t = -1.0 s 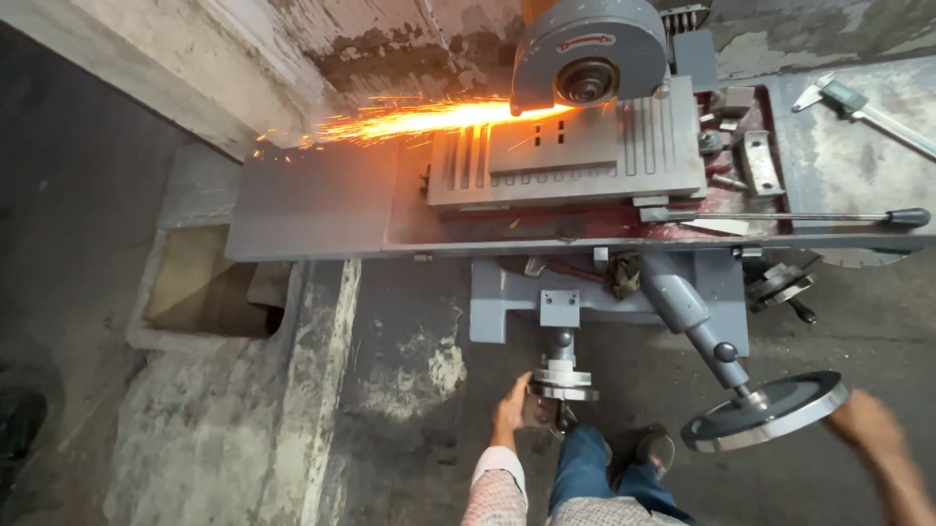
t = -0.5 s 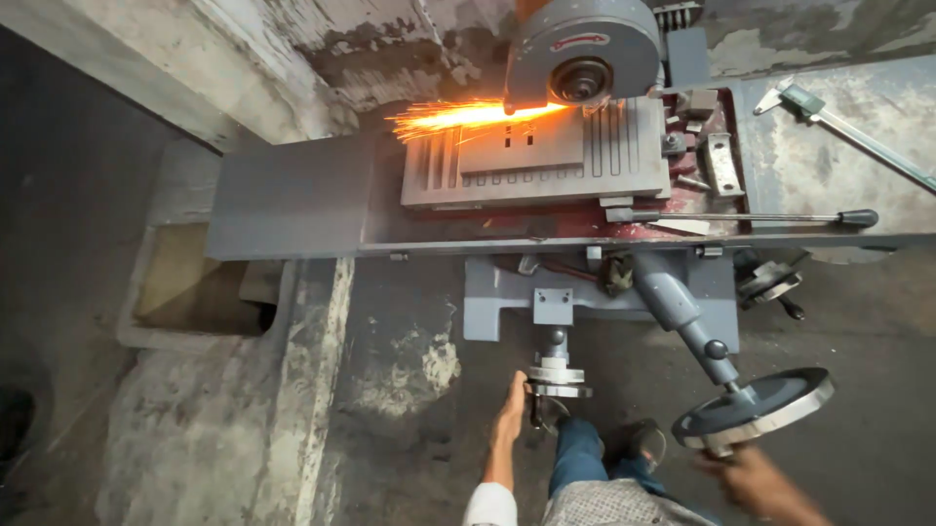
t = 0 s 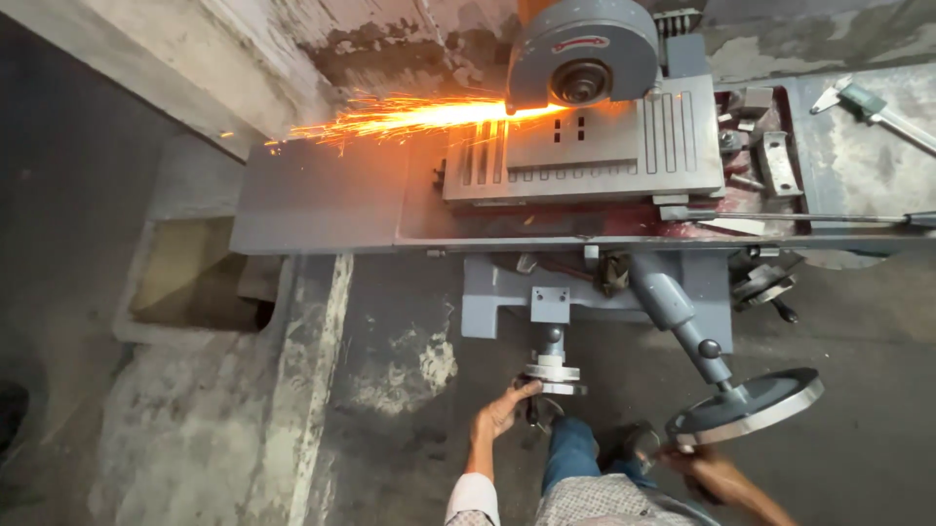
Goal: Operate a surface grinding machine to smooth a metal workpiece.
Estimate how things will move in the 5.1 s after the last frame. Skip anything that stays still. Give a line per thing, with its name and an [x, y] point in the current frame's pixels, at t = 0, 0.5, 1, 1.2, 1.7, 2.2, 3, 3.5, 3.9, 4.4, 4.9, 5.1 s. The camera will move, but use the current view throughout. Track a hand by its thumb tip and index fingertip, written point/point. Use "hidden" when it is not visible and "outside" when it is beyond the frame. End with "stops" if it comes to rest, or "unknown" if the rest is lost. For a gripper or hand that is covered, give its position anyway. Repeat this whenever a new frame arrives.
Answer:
large grey handwheel with chrome rim: [744, 406] [743, 412] [747, 412] [750, 411] [758, 407] [764, 410] [749, 407] [754, 409] [750, 409] [742, 401] [748, 402] [754, 409]
left hand: [537, 391]/[537, 377] [536, 387]/[541, 379] [560, 385]/[511, 370] [523, 376]/[502, 375] [518, 370]/[540, 392] [556, 378]/[556, 394] [524, 372]/[567, 382] [539, 372]/[565, 376] [568, 378]/[571, 380] [563, 374]/[567, 374] [574, 377]/[573, 377] [594, 381]/[568, 364]
right hand: [687, 463]/[686, 450] [675, 476]/[666, 475] [719, 452]/[732, 456] [687, 446]/[688, 441] [690, 461]/[698, 453] [700, 460]/[700, 463] [756, 450]/[747, 435] [737, 450]/[732, 452] [696, 457]/[698, 457] [734, 437]/[732, 439] [781, 431]/[773, 429] [674, 454]/[681, 455]

